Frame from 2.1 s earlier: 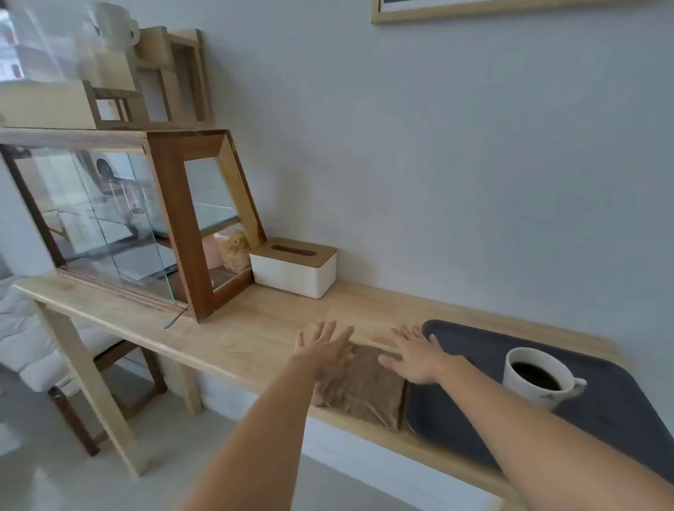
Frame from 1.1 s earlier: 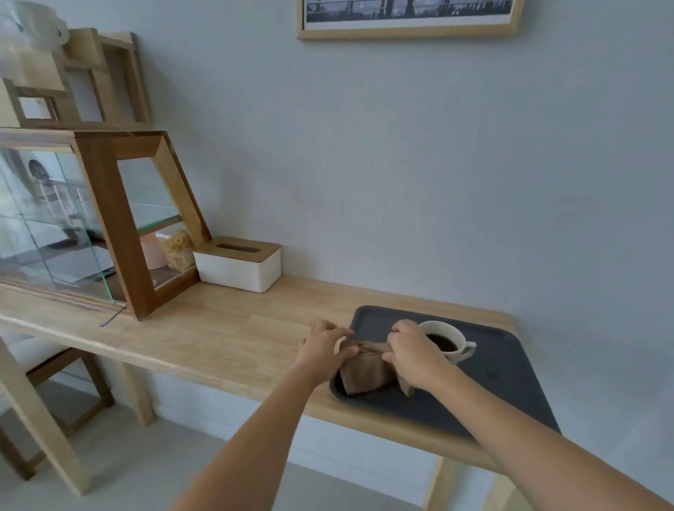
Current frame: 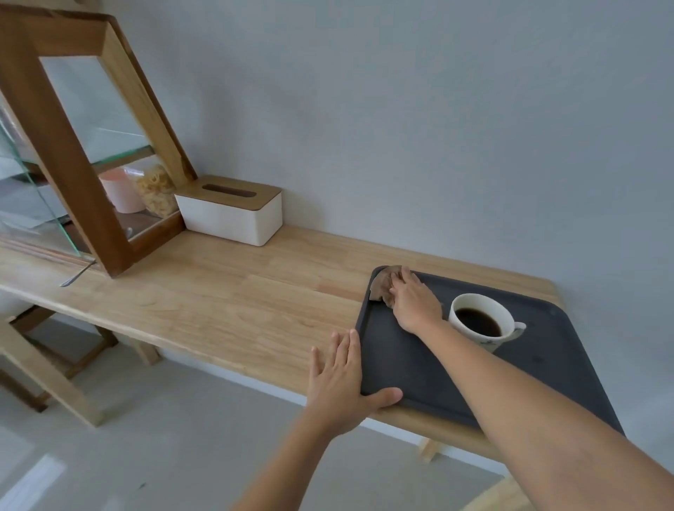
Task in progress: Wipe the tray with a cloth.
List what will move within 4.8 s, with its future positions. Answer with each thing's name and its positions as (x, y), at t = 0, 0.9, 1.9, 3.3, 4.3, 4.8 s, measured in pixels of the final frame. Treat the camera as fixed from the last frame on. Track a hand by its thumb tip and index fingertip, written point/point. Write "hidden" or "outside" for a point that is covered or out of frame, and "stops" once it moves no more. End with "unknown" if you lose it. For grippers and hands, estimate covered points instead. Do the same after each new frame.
brown cloth: (385, 286) (385, 317) (512, 398) (525, 406) stops
white cup of coffee: (480, 325) (480, 325) (480, 325) (480, 325) (417, 281) (412, 277)
left hand: (401, 388)/(351, 327) (402, 392)/(351, 328) (400, 392)/(354, 329) (439, 359)/(406, 294) (414, 295)/(394, 267) (410, 302)/(379, 269)
right hand: (395, 291)/(394, 272) (384, 321)/(379, 294) (529, 408)/(494, 385) (548, 374)/(528, 334) (437, 289)/(427, 272) (436, 296)/(438, 266)

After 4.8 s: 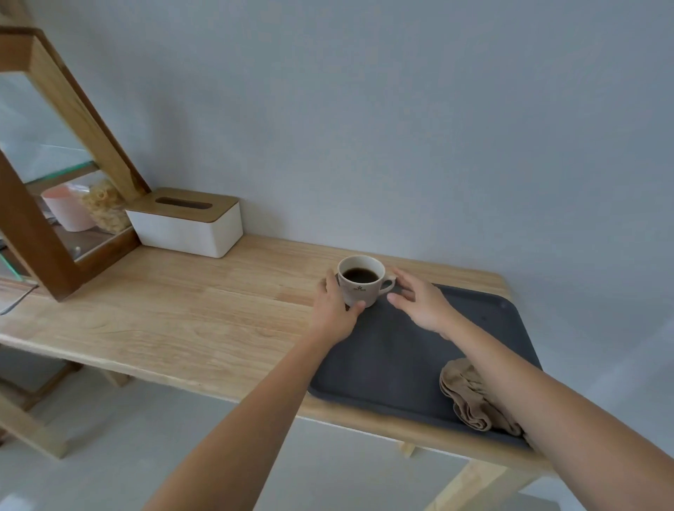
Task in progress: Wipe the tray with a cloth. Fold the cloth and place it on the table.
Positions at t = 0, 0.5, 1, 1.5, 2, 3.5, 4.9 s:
brown cloth: (474, 397) (473, 391) (427, 313) (466, 359) (482, 320) (427, 324) (255, 308)
left hand: (364, 304)/(335, 274) (396, 373)/(359, 327) (390, 372)/(358, 328) (391, 370)/(359, 327) (391, 371)/(359, 328) (422, 325)/(420, 301) (238, 270)/(228, 276)
right hand: (389, 297)/(390, 267) (451, 396)/(438, 351) (396, 303)/(401, 291) (431, 354)/(430, 325) (452, 308)/(461, 296) (439, 296)/(436, 287) (281, 294)/(280, 283)

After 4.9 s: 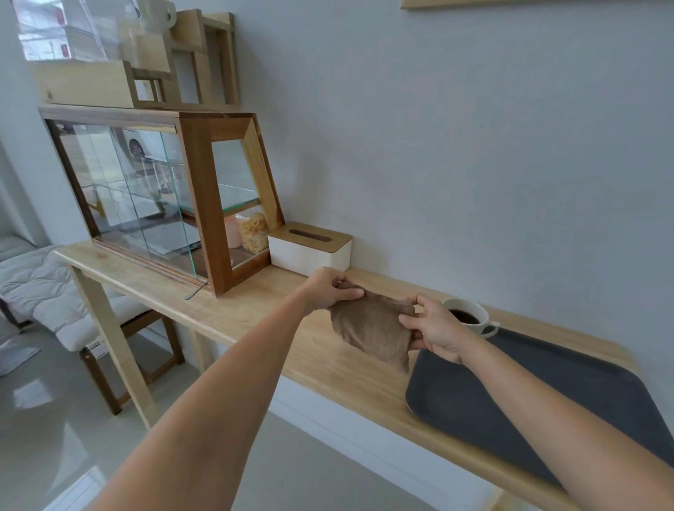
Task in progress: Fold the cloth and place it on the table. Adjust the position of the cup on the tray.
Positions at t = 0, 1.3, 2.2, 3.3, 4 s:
brown cloth: (372, 327) (355, 363) stops
dark gray tray: (537, 406) (537, 406) (537, 406) (537, 406) (554, 418)
white cup of coffee: (467, 318) (467, 318) (545, 355) (573, 385) (573, 385)
left hand: (366, 292)/(356, 296) (435, 332)/(425, 304) (503, 366)/(530, 340) (450, 352)/(450, 327) (444, 360)/(447, 341)
right hand: (398, 318)/(395, 309) (500, 326)/(496, 314) (570, 360)/(546, 340) (634, 414)/(619, 388) outside

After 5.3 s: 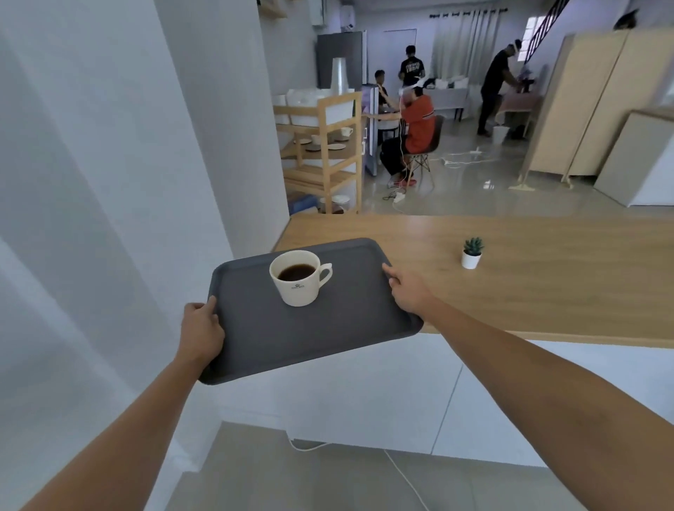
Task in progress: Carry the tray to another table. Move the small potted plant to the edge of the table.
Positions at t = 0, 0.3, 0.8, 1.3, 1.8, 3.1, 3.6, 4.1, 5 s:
dark gray tray: (307, 308) (348, 294) (374, 287) (384, 301) (384, 305) (378, 308) stops
white cup of coffee: (297, 278) (343, 262) (368, 254) (380, 265) (380, 272) (379, 264) stops
small succulent in white pot: (472, 254) (472, 254) (472, 254) (472, 254) (472, 254) (472, 254) (472, 254) (472, 254) (455, 232)
left hand: (209, 318)/(214, 304) (270, 288)/(270, 274) (310, 264)/(310, 255) (326, 274)/(326, 264) (326, 279)/(326, 268) (364, 260)/(368, 253) (360, 262)/(357, 254) (340, 267)/(330, 257) (447, 222)/(452, 229)
right hand: (394, 278)/(386, 263) (428, 272)/(421, 259) (437, 271)/(434, 261) (445, 281)/(440, 271) (445, 283)/(441, 272) (403, 260)/(399, 261) (412, 268)/(414, 263) (434, 280)/(440, 275) (471, 237)/(464, 236)

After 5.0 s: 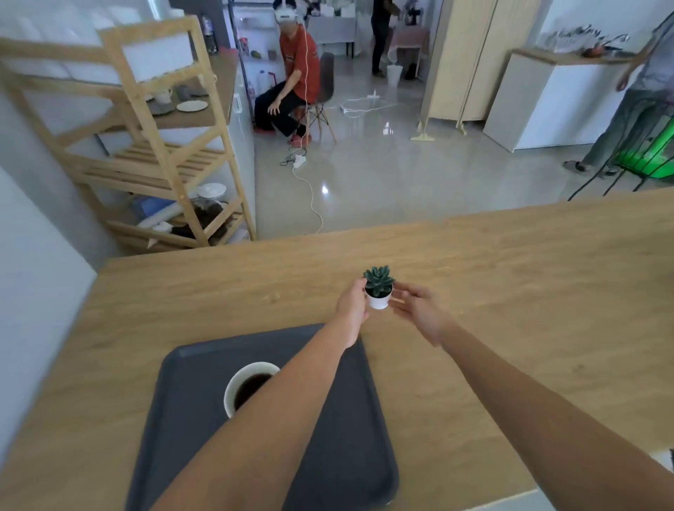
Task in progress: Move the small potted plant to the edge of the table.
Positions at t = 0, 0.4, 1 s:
small succulent in white pot: (378, 289) (200, 250) (91, 259)
left hand: (366, 281)/(374, 284) (179, 243)/(196, 243) (79, 259)/(94, 256)
right hand: (404, 296)/(393, 289) (230, 257)/(210, 251) (114, 260)/(114, 258)

